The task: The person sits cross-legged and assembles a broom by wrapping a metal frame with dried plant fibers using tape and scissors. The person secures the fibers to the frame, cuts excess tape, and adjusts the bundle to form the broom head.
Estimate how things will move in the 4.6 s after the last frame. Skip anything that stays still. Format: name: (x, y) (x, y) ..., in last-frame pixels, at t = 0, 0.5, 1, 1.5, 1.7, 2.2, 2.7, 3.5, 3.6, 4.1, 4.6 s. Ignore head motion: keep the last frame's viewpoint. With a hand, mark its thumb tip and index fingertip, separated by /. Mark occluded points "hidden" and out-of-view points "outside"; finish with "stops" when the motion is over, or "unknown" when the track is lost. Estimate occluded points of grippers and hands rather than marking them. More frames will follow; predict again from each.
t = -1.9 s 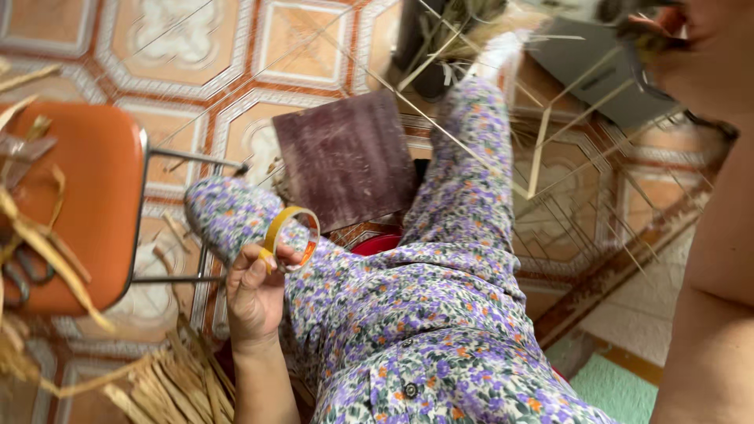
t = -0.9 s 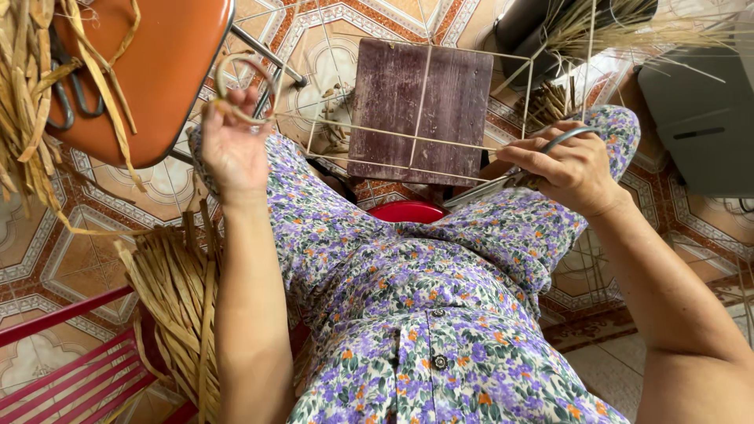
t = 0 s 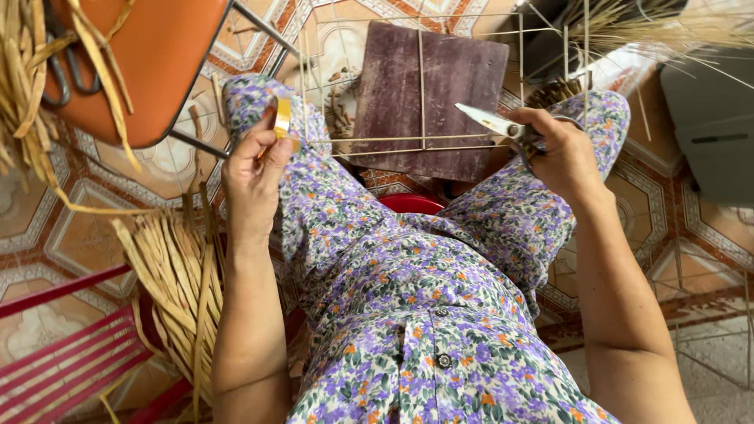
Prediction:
yellow tape roll: (283, 121) (419, 175) (443, 164) (446, 166) (442, 170) (431, 170) (464, 148) (451, 145) (440, 153) (405, 164) (400, 156)
large metal scissors: (516, 131) (476, 136) (532, 121) (541, 128) (537, 133) (522, 143) (568, 116) (544, 106) (523, 109) (461, 125) (461, 120)
left hand: (284, 144)/(289, 139) (370, 200)/(376, 204) (353, 185)/(349, 186) (346, 172)/(351, 186) (347, 163)/(352, 188) (342, 159)/(337, 182) (376, 192)/(356, 145) (364, 170)/(371, 158) (351, 165)/(359, 155) (321, 157)/(324, 163) (316, 149)/(320, 139)
right hand: (514, 144)/(517, 114) (439, 172)/(438, 126) (490, 165)/(486, 130) (492, 168)/(492, 134) (488, 175)/(489, 139) (470, 178)/(479, 147) (518, 154)/(518, 127) (497, 144)/(498, 122) (482, 145)/(483, 125) (427, 150)/(432, 130) (425, 148)/(432, 127)

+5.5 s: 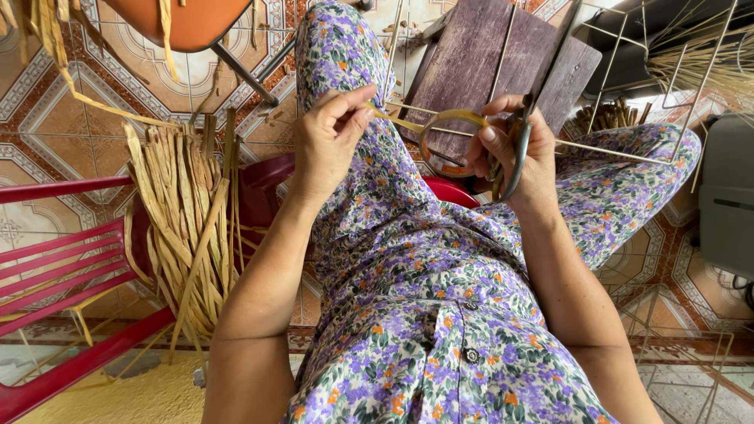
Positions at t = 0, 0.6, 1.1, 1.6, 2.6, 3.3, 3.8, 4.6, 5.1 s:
yellow tape roll: (455, 143) (405, 132) (378, 123) (379, 125) (465, 147) (473, 161) (465, 166) (470, 143) (479, 134)
large metal scissors: (527, 108) (454, 106) outside outside hidden hidden hidden hidden hidden
left hand: (370, 111)/(374, 93) (328, 93)/(338, 93) (296, 110)/(304, 109) (297, 113)/(304, 109) (353, 114)/(359, 103) (371, 119)/(375, 114) (365, 113)/(367, 113) (367, 92)/(361, 96) (377, 92)/(375, 88)
right hand: (486, 128)/(491, 112) (430, 124)/(430, 111) outside outside (493, 149)/(483, 158) (511, 143)/(494, 132) (488, 208)/(488, 166) (480, 169)/(481, 150) (510, 151)/(498, 157)

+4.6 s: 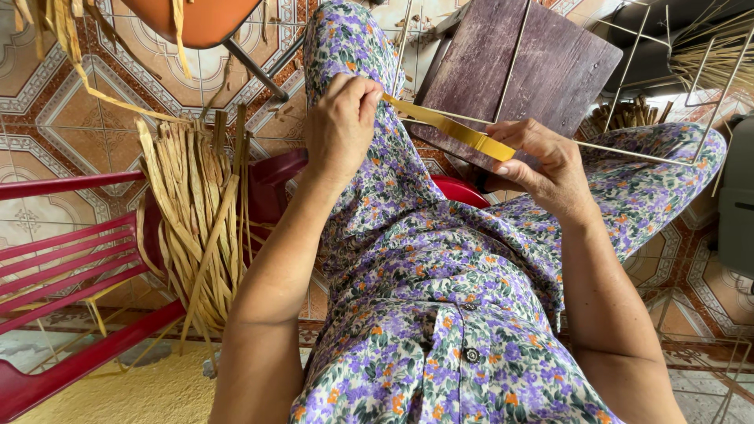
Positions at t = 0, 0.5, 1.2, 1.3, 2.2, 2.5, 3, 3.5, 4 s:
yellow tape roll: (483, 144) (493, 134) (499, 150) (502, 150) (520, 143) (519, 143) (578, 163) (694, 176) (704, 156)
metal wire frame: (554, 71) (556, 71) (552, 75) (552, 75) (553, 73) (555, 71) (549, 74) (529, 62) (512, 60)
left hand: (378, 90)/(372, 94) (389, 90)/(387, 86) (388, 92)/(386, 93) (387, 91)/(386, 91) (384, 89)/(393, 88) (396, 99)/(404, 108) (388, 95)/(384, 59) (368, 94)/(361, 62) (395, 108)/(393, 103)
right hand: (493, 171)/(494, 151) (524, 154)/(511, 158) (531, 172)/(521, 175) (533, 174)/(522, 173) (541, 156)/(540, 158) (543, 157)/(538, 153) (603, 181)/(600, 179) (682, 199)/(709, 197) (669, 175)/(692, 181)

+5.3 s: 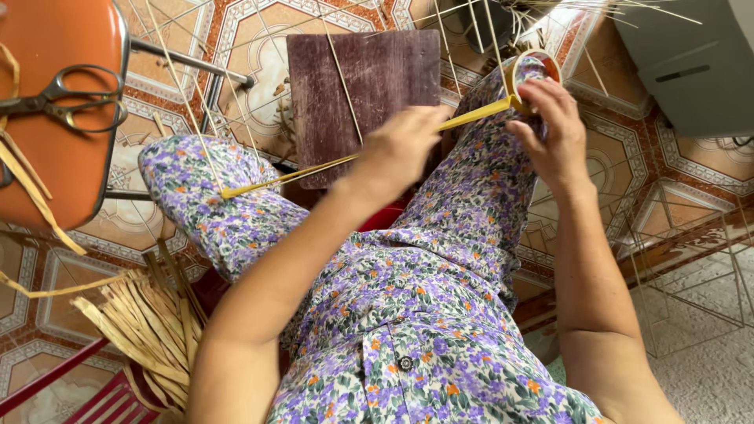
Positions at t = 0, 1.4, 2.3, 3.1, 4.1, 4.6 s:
yellow tape roll: (533, 78) (308, 264) (606, 155) (481, 138) (495, 141) (509, 123)
metal wire frame: (348, 77) (335, 151) (338, 168) (322, 146) (326, 112) (321, 111)
left hand: (434, 137)/(443, 109) (276, 280)/(275, 262) (267, 276)/(258, 270) (284, 254)/(283, 246) (483, 168)/(476, 149) (483, 170)/(462, 156)
right hand: (507, 127)/(523, 91) (325, 293)/(338, 258) (598, 213)/(609, 185) (507, 142)/(493, 128) (481, 177)/(484, 95) (525, 108)/(527, 87)

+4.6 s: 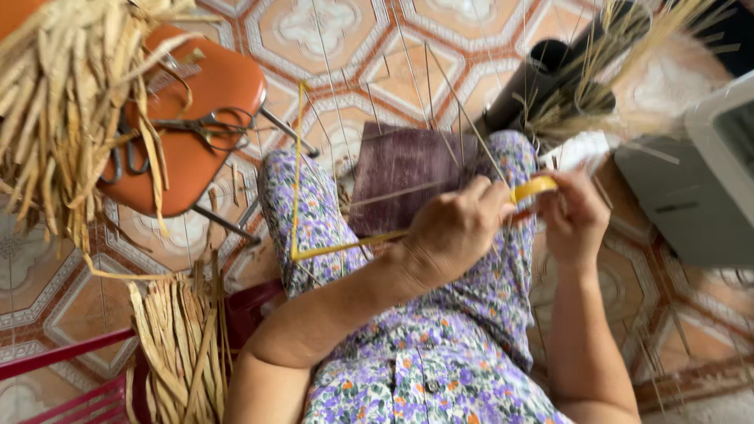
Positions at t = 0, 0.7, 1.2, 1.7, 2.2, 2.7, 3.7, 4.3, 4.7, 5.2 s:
yellow tape roll: (533, 194) (421, 242) (391, 175) (387, 179) (337, 196) (445, 183) (475, 147) (503, 154) (500, 146) (515, 145)
large metal scissors: (192, 125) (192, 125) (192, 125) (192, 125) (192, 125) (192, 125) (192, 125) (192, 125) (197, 123) (215, 124)
metal wire frame: (395, 159) (368, 211) (418, 205) (426, 181) (420, 173) (414, 164) stops
left hand: (513, 211)/(498, 200) (389, 286)/(365, 267) (301, 172)/(308, 169) (318, 187)/(319, 169) (299, 205)/(304, 193) (298, 197)/(300, 188) (291, 173)/(302, 177) (302, 165)/(307, 163) (246, 147)/(218, 107) (181, 104)/(174, 110)
right hand: (545, 185)/(547, 170) (436, 230)/(440, 206) (408, 174)/(418, 162) (392, 170)/(411, 164) (355, 199)/(360, 182) (460, 223)/(457, 189) (484, 154)/(492, 152) (500, 152)/(503, 156) (497, 141)/(505, 153) (518, 145)/(517, 149)

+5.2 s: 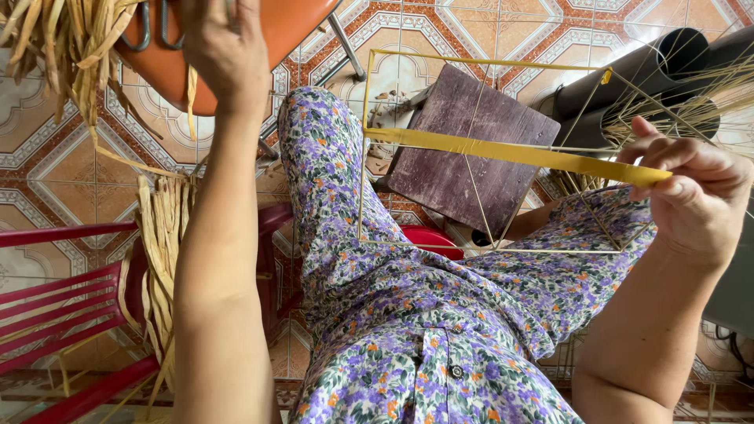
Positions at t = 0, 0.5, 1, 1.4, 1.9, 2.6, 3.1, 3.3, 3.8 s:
yellow tape roll: (654, 177) (600, 145) (614, 151) (577, 201) (585, 245) (543, 252) (540, 260) (542, 248) (517, 237)
large metal scissors: (304, 28) (557, 152) (659, 181) (590, 259) (544, 252) (513, 276) (549, 258) (575, 263) (606, 283)
metal wire frame: (512, 147) (512, 147) (517, 157) (550, 147) stops
left hand: outside (464, 143)/(494, 120) (600, 207)/(600, 181) (560, 286)/(583, 262) (545, 295)/(575, 296) (502, 320)/(530, 318) (496, 322)/(523, 317) (497, 311)/(536, 309) (497, 289)/(539, 283)
right hand: (663, 180)/(650, 180) (649, 188)/(643, 164) (650, 157)/(633, 138) (622, 219)/(583, 217) (574, 256)/(541, 243) (541, 265)/(516, 278) (555, 283)/(501, 246) (554, 279)/(540, 234) (554, 267)/(560, 259)

